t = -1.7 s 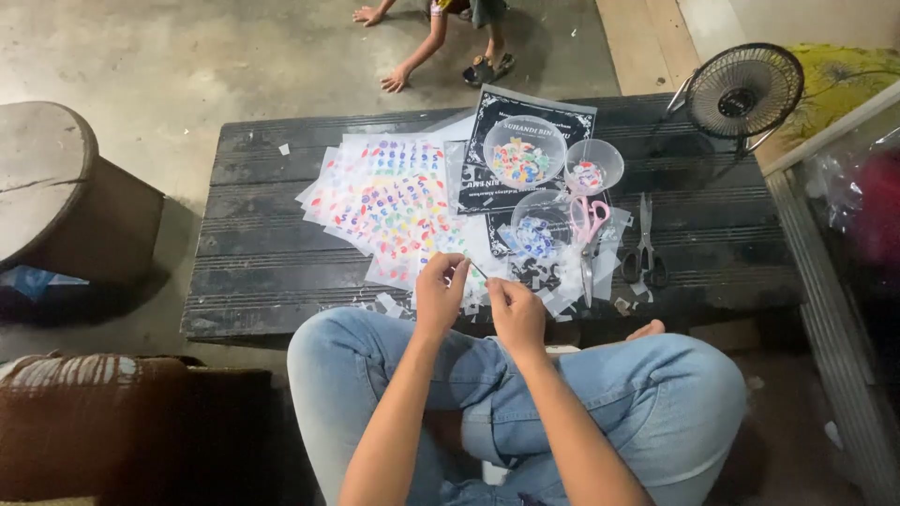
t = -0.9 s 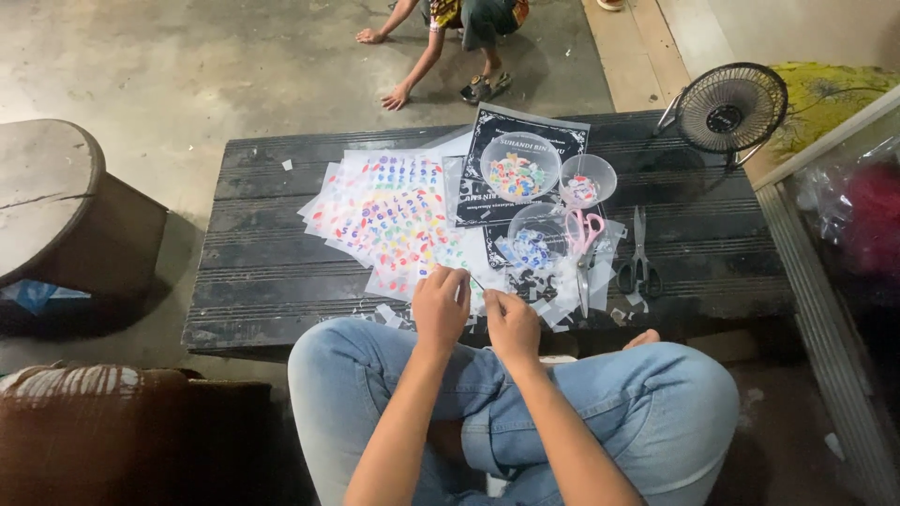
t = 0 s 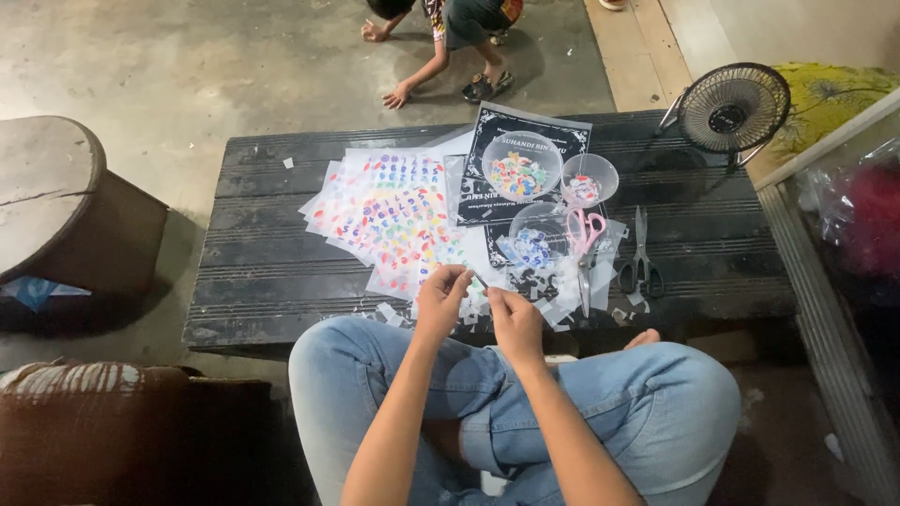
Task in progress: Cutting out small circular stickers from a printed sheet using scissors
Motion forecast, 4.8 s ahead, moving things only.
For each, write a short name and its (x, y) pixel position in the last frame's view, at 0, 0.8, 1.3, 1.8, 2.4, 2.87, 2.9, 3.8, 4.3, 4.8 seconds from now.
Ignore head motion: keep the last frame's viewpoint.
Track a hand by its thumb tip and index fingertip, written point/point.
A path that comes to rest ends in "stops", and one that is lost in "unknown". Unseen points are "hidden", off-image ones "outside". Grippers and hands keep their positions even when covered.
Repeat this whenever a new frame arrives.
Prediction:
small black thread snips: (484, 285) (483, 283) (483, 283) (487, 285) (488, 283) (511, 289) stops
tiny sticker cutout: (471, 274) (473, 274) (474, 274) (478, 276) (480, 280) (493, 289) stops
left hand: (468, 276)/(471, 275) (473, 279)/(476, 280) (473, 279)/(476, 279) (475, 281)/(477, 281) (476, 281)/(479, 281) (486, 296)/(491, 296) (487, 298)/(491, 299) (493, 308)/(496, 304) stops
right hand: (495, 291)/(485, 292) (491, 292)/(486, 288) (492, 293)/(486, 290) (497, 294)/(487, 292) (500, 293)/(487, 293) (502, 288)/(497, 293) stops

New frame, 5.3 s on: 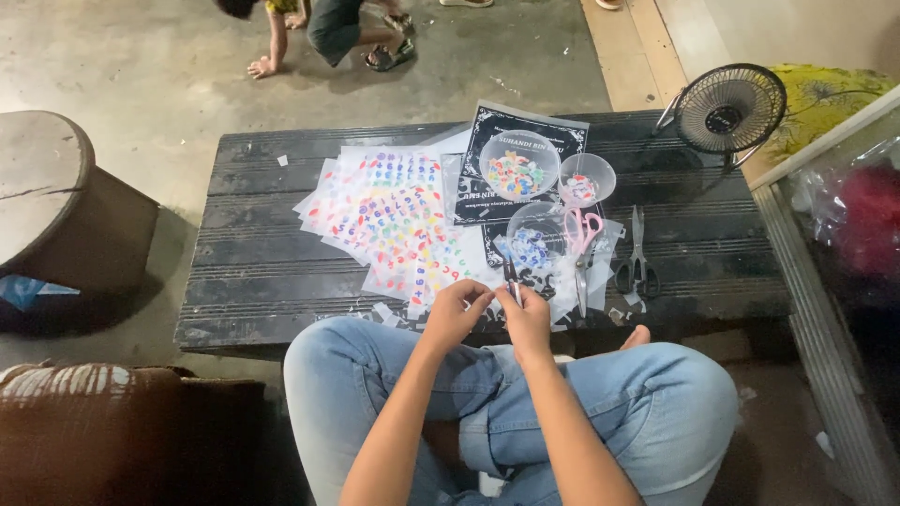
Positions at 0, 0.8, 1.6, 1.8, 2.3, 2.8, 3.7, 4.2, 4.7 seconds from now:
small black thread snips: (512, 282) (520, 279) (516, 281) (515, 282) (576, 207) (549, 231) (565, 227) (567, 232) (562, 235)
left hand: (487, 297)/(490, 298) (484, 294)/(488, 293) (483, 295)/(489, 292) (482, 294)/(489, 291) (488, 298)/(492, 297) (498, 347)/(493, 337) (485, 338)/(466, 306) (478, 290)/(458, 256) (451, 275)/(437, 250)
right hand: (499, 289)/(498, 297) (506, 284)/(500, 291) (500, 286)/(502, 298) (502, 286)/(501, 299) (563, 216)/(564, 221) (543, 234)/(544, 236) (562, 224)/(559, 238) (557, 233)/(555, 248) (553, 234)/(551, 257)

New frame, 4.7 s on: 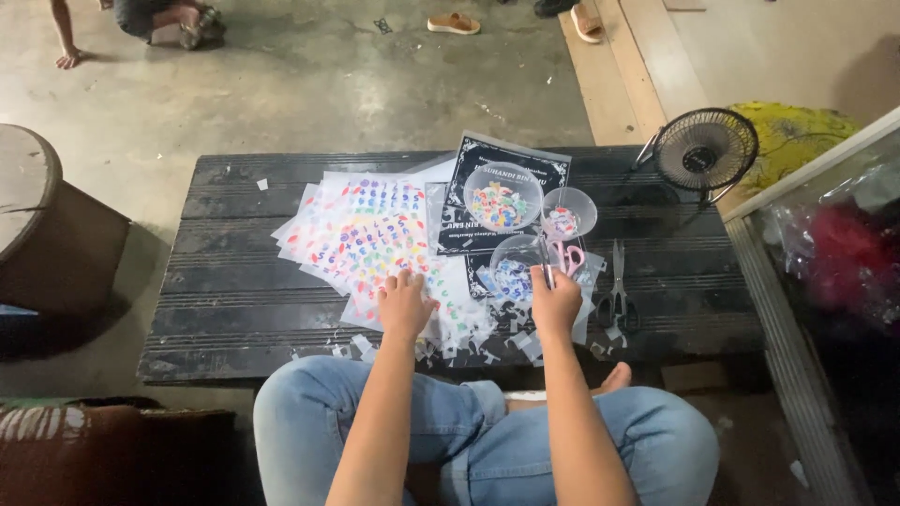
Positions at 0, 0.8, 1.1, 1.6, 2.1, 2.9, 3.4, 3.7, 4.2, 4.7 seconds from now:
small black thread snips: (547, 268) (487, 296) (490, 295) (485, 294) (474, 293) (503, 280) (508, 281) (509, 288) (512, 288) (519, 293)
clear strip of blue number stickers: hidden hidden hidden hidden (467, 290) (473, 290) (467, 291) (466, 296) (474, 295) (469, 311)
left hand: (434, 303)/(420, 277) (432, 299)/(418, 272) (433, 295)/(419, 272) (444, 293)/(433, 276) (467, 294)/(474, 295) (459, 295)/(460, 302) (451, 289)/(448, 297) (449, 306)/(445, 302) (451, 302)/(454, 296) (468, 324)/(469, 323)
right hand: (537, 267)/(536, 290) (492, 313)/(499, 290) (496, 312)/(501, 297) (486, 311)/(488, 306) (468, 301)/(470, 299) (482, 290)/(486, 307) (484, 288)/(487, 306) (482, 296)/(491, 317) (493, 298)/(503, 324) (496, 301)/(498, 316)

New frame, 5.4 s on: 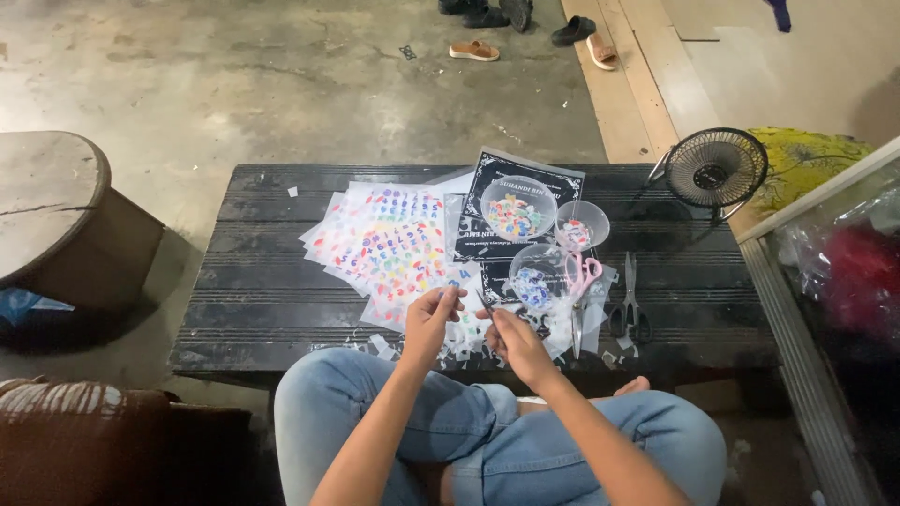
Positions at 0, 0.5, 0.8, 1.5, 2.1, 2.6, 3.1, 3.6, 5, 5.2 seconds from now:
small black thread snips: (488, 306) (484, 305) (482, 301) (484, 303) (485, 302) (488, 301) (527, 295) (581, 267) (567, 296) (540, 303)
clear strip of blue number stickers: (457, 290) (473, 291) (476, 290) (477, 291) (479, 293) (474, 301) (483, 314) (492, 326) hidden (500, 316)
left hand: (452, 290)/(464, 295) (465, 297)/(474, 301) (471, 299)/(479, 302) (467, 299)/(478, 305) (471, 303)/(480, 311) (468, 304)/(477, 316) (483, 317)/(486, 335) (486, 329)/(491, 345) (469, 304)/(447, 302) (491, 335)/(489, 318)
right hand: (500, 311)/(478, 321) (492, 315)/(476, 314) (494, 313)/(481, 303) (494, 313)/(483, 303) (496, 314)/(486, 303) (498, 314)/(486, 310) (508, 308)/(505, 310) (584, 271)/(577, 295) (547, 298)/(548, 302) (518, 305)/(519, 309)

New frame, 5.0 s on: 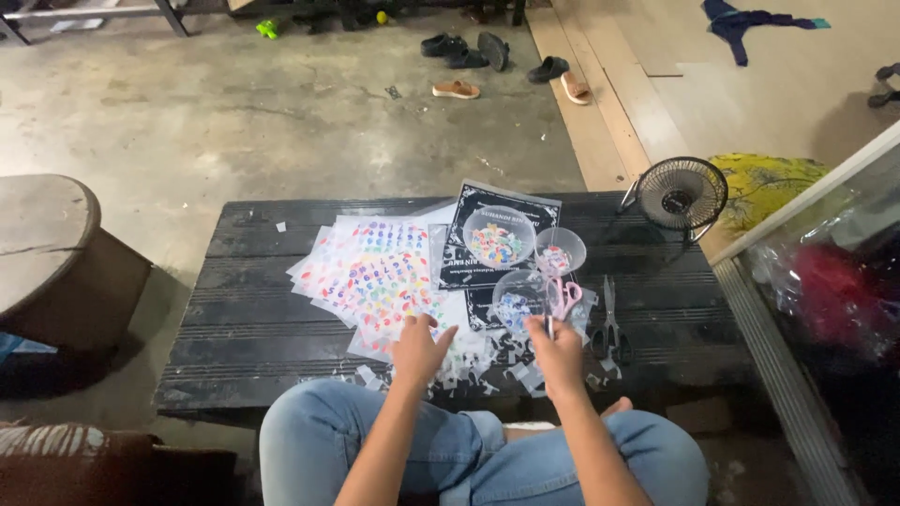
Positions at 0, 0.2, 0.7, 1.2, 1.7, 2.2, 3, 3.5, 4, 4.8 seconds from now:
small black thread snips: (548, 318) (522, 325) (508, 352) (489, 340) (449, 356) (451, 355) (452, 354) (453, 353) stops
clear strip of blue number stickers: hidden (484, 339) (473, 358) (450, 347) (435, 338) (438, 341) (441, 342) (443, 342) (444, 343) (451, 347)
left hand: (454, 329)/(433, 327) (476, 358)/(473, 342) (465, 366)/(468, 364) (448, 359)/(451, 357) (430, 350)/(433, 346) (437, 354)/(439, 350) (438, 354)/(442, 351) (439, 354)/(445, 351) (441, 354)/(446, 351) (449, 357)/(453, 358)
right hand: (528, 320)/(530, 325) (501, 328)/(502, 332) (486, 358)/(485, 357) (492, 347)/(470, 348) (462, 371)/(446, 366) (462, 369)/(447, 369) (463, 367)/(447, 365) (464, 368)/(449, 366) stops

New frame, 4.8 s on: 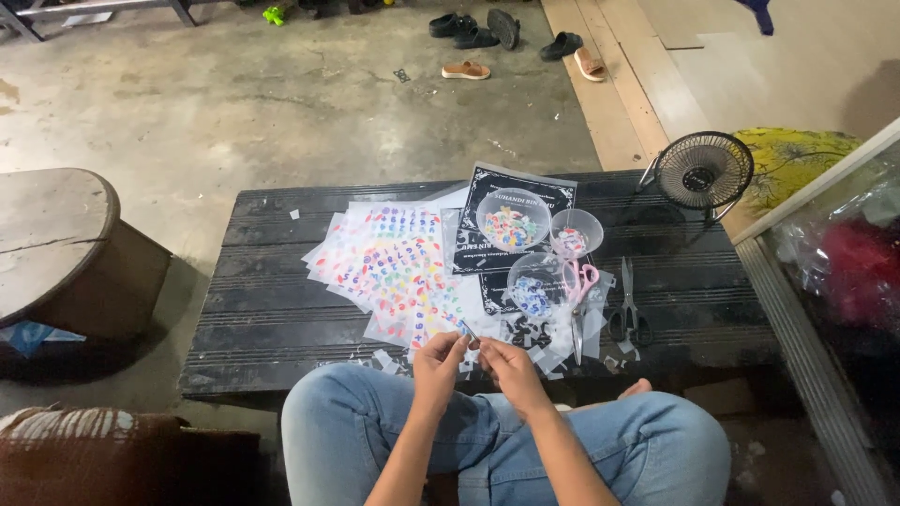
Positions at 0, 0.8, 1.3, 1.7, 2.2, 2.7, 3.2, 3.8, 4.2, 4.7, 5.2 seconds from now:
small black thread snips: (472, 335) (516, 331) (509, 330) (517, 327) (502, 325) (482, 332) stops
clear strip of blue number stickers: (465, 332) (495, 332) (494, 332) (495, 334) (486, 322) (470, 313) stops
left hand: (464, 341)/(467, 342) (486, 336)/(489, 336) (486, 330)/(491, 330) (489, 339)/(491, 336) (477, 328)/(480, 326) (465, 319)/(468, 316) stops
right hand: (485, 348)/(470, 347) (501, 333)/(499, 346) (496, 335)/(494, 346) (507, 328)/(504, 345) (504, 327)/(487, 333) (492, 334)/(473, 357) (488, 330)/(474, 363) (492, 333)/(471, 355) (492, 336)/(471, 347) stops

